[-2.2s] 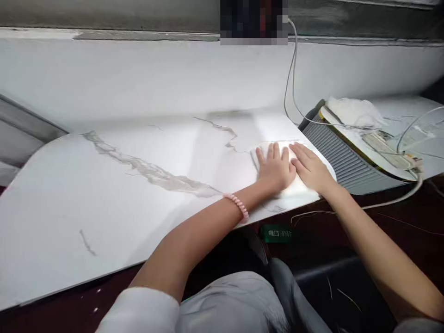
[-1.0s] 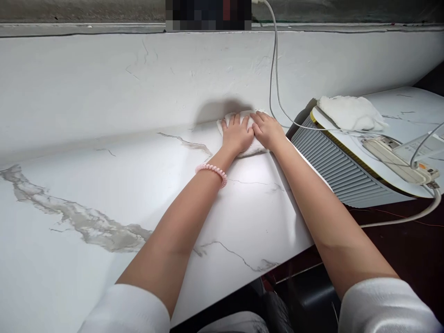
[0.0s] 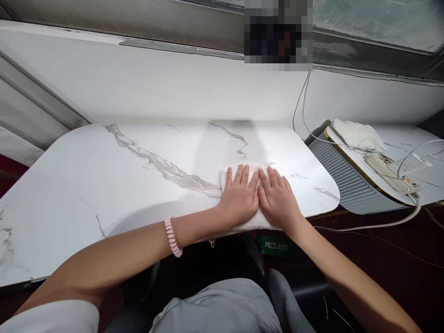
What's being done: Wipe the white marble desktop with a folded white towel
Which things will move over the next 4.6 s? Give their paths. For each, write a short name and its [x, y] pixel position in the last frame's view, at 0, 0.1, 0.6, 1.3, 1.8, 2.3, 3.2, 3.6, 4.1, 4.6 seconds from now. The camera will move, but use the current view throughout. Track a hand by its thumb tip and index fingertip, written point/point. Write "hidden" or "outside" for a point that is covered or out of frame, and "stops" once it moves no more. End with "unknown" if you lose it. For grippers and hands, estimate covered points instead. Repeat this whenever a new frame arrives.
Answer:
folded white towel: [251, 198] [248, 191] [234, 141] [232, 141] [220, 192] [194, 208] [186, 138] [184, 140] [161, 201] [126, 200]
left hand: [257, 190]/[257, 172] [253, 182]/[254, 165] [235, 131]/[236, 125] [234, 132]/[233, 125] [221, 180]/[223, 166] [191, 197]/[196, 179] [180, 125]/[184, 120] [180, 132]/[181, 124] [157, 190]/[161, 172] [117, 190]/[124, 172]
right hand: [260, 187]/[259, 170] [257, 179]/[256, 163] [241, 131]/[236, 125] [239, 132]/[236, 125] [227, 180]/[228, 163] [196, 196]/[201, 174] [186, 122]/[190, 121] [186, 128]/[190, 126] [159, 196]/[166, 172] [118, 190]/[129, 169]

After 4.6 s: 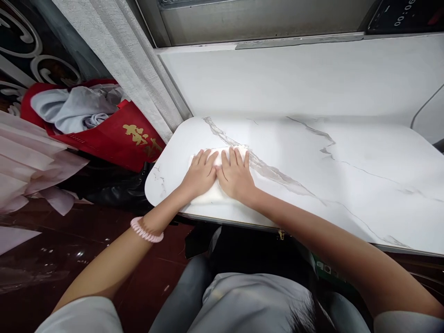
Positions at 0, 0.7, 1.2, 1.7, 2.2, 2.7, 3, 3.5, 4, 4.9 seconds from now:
folded white towel: [219, 176] [212, 131] [197, 137] [194, 185] [214, 177] [234, 138] [245, 129] [253, 138] [276, 199] [286, 137]
left hand: [215, 167]/[217, 154] [210, 120]/[215, 114] [195, 128]/[199, 122] [191, 174]/[195, 161] [213, 166]/[215, 154] [232, 128]/[233, 122] [243, 119]/[245, 114] [251, 129]/[251, 121] [281, 188]/[277, 169] [288, 129]/[285, 121]
right hand: [219, 167]/[223, 152] [215, 120]/[218, 113] [197, 130]/[203, 120] [195, 177]/[198, 159] [217, 168]/[219, 152] [238, 128]/[235, 121] [251, 117]/[244, 113] [256, 130]/[252, 122] [286, 191]/[277, 173] [294, 130]/[288, 121]

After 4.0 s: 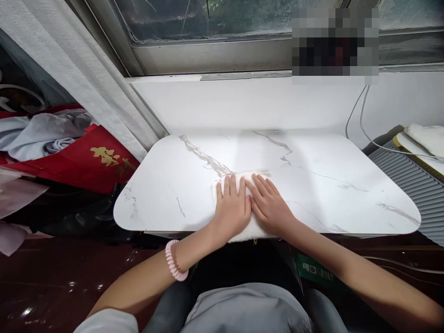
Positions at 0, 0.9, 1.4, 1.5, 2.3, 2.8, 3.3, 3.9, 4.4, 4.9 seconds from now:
folded white towel: [245, 206] [254, 150] [259, 146] [260, 149] [293, 207] [291, 161] [298, 147] [323, 183] [371, 213] [339, 163]
left hand: [248, 196]/[244, 178] [254, 143]/[251, 136] [260, 139]/[258, 133] [261, 141]/[258, 134] [299, 196]/[290, 179] [293, 152]/[288, 143] [301, 135]/[297, 129] [343, 173]/[329, 160] [398, 205]/[374, 185] [345, 151]/[340, 144]
right hand: [251, 198]/[244, 182] [258, 144]/[253, 136] [264, 140]/[259, 133] [266, 142]/[260, 135] [302, 199]/[293, 183] [296, 153]/[289, 145] [304, 137]/[298, 130] [338, 176]/[328, 163] [389, 207]/[374, 187] [346, 155]/[339, 146]

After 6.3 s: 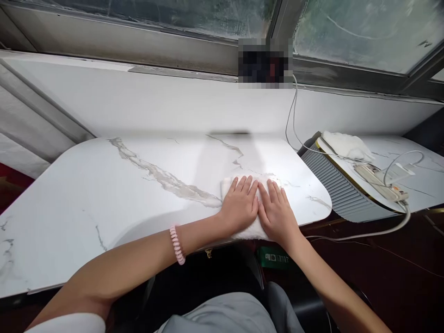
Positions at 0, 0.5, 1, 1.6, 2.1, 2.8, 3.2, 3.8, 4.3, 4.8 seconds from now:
folded white towel: [253, 206] [236, 163] [229, 147] [214, 210] [184, 191] [176, 148] [162, 178] [97, 236] [115, 164] [113, 151]
left hand: [257, 197]/[257, 183] [237, 154]/[235, 146] [228, 138]/[228, 134] [214, 200]/[214, 183] [183, 180]/[184, 168] [171, 140]/[174, 133] [158, 170]/[160, 159] [92, 224]/[99, 202] [105, 155]/[112, 146] [106, 140]/[115, 133]
right hand: [259, 201]/[258, 184] [242, 156]/[241, 146] [233, 140]/[232, 132] [219, 202]/[219, 182] [187, 184]/[189, 167] [175, 141]/[175, 134] [160, 172]/[162, 157] [93, 231]/[97, 202] [114, 157]/[120, 150] [106, 142]/[115, 134]

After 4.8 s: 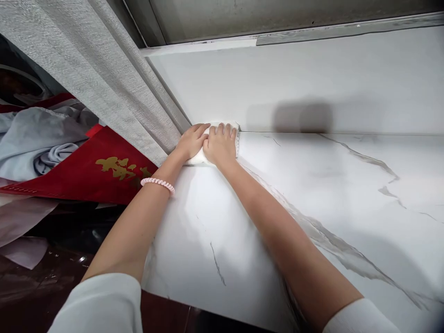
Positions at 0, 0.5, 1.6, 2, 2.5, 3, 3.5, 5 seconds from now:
folded white towel: [210, 145] [193, 177] [240, 172] [256, 152] [270, 194] [344, 296] [323, 165] [437, 260]
left hand: [206, 134]/[211, 125] [187, 168]/[192, 154] [236, 162]/[235, 148] [253, 139]/[251, 128] [268, 184]/[262, 165] [349, 281]/[332, 235] [326, 156]/[317, 141] outside/[436, 212]
right hand: [209, 137]/[213, 127] [189, 177]/[196, 156] [243, 169]/[238, 152] [262, 143]/[256, 131] [278, 192]/[270, 170] [361, 298]/[339, 248] [334, 154]/[318, 143] outside/[440, 217]

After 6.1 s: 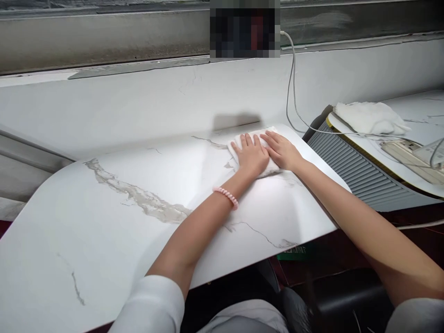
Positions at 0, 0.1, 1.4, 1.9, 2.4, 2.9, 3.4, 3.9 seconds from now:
folded white towel: [259, 154] [271, 164] [269, 137] [269, 142] [270, 202] [254, 203] [235, 148] [227, 147]
left hand: [261, 146]/[255, 136] [275, 155]/[267, 144] [269, 129]/[268, 122] [267, 134]/[264, 127] [275, 194]/[270, 174] [256, 192]/[254, 176] [230, 138]/[233, 132] [225, 138]/[225, 130]
right hand: [264, 147]/[260, 136] [278, 156]/[273, 145] [275, 126]/[268, 120] [273, 134]/[267, 126] [277, 195]/[272, 171] [260, 193]/[258, 173] [236, 140]/[235, 130] [231, 139]/[230, 130]

